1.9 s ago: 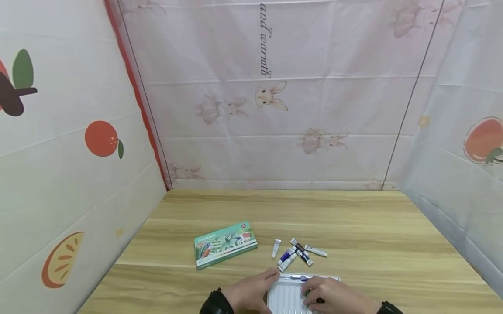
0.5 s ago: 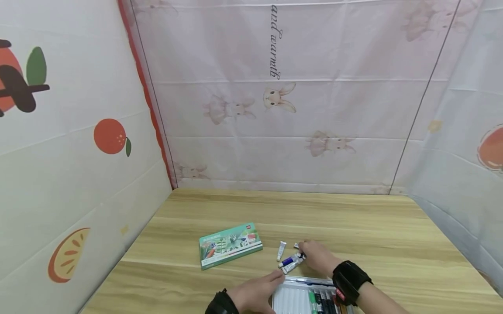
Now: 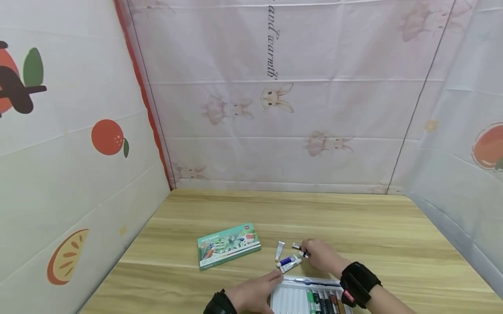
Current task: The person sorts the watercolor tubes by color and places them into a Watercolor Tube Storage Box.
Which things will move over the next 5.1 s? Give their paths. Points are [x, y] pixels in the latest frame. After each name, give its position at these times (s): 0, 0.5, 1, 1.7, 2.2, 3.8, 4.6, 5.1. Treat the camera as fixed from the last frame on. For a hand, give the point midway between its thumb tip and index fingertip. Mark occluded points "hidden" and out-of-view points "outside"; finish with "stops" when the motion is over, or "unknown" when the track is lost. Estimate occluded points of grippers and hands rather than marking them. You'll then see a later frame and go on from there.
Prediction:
dark blue paint tube: hidden [306, 260] [303, 267] [301, 286] [301, 298] hidden [307, 301] [307, 301]
right hand: [304, 255] [302, 260] [298, 270] [296, 288] [291, 302] unknown

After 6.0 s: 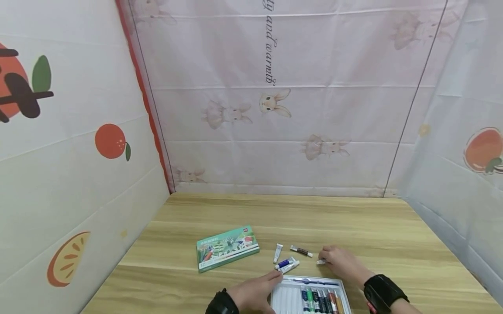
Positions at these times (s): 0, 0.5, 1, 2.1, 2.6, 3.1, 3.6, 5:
white paint tube: [322, 262] [314, 261] [303, 270] [297, 304] [301, 300] stops
white paint tube: [278, 253] [278, 253] [278, 253] [278, 253] [278, 253] [278, 253] [275, 255] [285, 274]
right hand: [317, 262] [309, 263] [296, 272] [289, 304] [294, 306] [283, 266] [273, 255] [280, 273]

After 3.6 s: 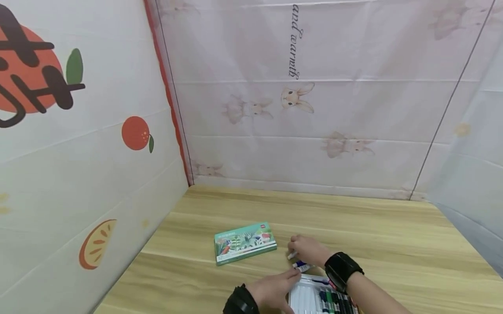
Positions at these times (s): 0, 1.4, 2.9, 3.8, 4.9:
white paint tube: [292, 255] [303, 276] [310, 304] stops
right hand: [289, 254] [297, 274] [304, 304] [304, 275] [308, 270]

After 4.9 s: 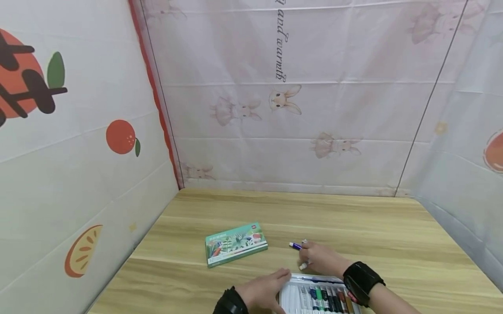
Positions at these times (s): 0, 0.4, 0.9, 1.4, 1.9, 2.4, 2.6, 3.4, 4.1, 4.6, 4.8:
white paint tube: [305, 264] [304, 264] [301, 268] [296, 280] [293, 296] [295, 304] [297, 304] [297, 298] stops
violet-blue paint tube: [297, 247] [297, 247] [297, 247] [297, 247] [297, 247] [297, 247] [297, 247] [297, 247] [295, 256] [297, 260] [295, 266]
right hand: [299, 267] [299, 266] [296, 270] [291, 280] [288, 297] [286, 304] [289, 301] [291, 262] [296, 255] [294, 262] [292, 269]

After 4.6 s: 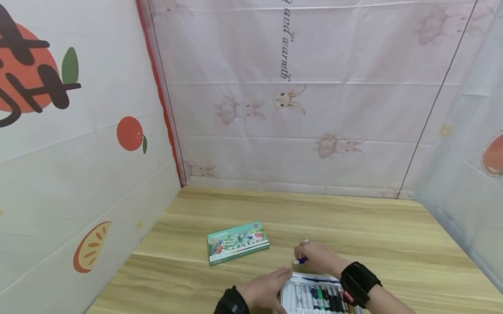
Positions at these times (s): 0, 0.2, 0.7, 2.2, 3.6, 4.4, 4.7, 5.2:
violet-blue paint tube: [302, 260] [300, 265] [293, 279] [293, 299] stops
dark brown paint tube: [307, 242] [307, 242] [307, 242] [307, 242] [303, 276] [307, 277] [304, 275] [306, 283]
left hand: [287, 291] [286, 290] [285, 288] [284, 290] [294, 274] [299, 275] [298, 275] [300, 281]
right hand: [296, 262] [293, 268] [285, 281] [287, 302] [299, 276] [308, 271] [309, 277] [310, 282]

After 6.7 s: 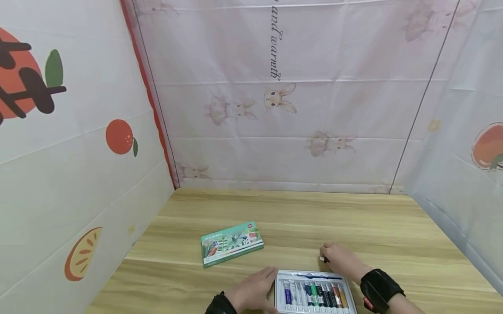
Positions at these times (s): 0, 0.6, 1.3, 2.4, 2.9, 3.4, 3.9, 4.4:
white plastic paint tray: [314, 294] [314, 294] [314, 294] [314, 294] [314, 294] [306, 281] [306, 264] [306, 264]
dark brown paint tube: [325, 259] [301, 262] [285, 293] [283, 299] [279, 290] stops
left hand: [276, 289] [276, 288] [278, 291] [277, 289] [276, 288] [300, 308] [300, 282] [298, 279]
right hand: [319, 260] [293, 263] [273, 294] [278, 301] [286, 296] [307, 302] [301, 278] [299, 269]

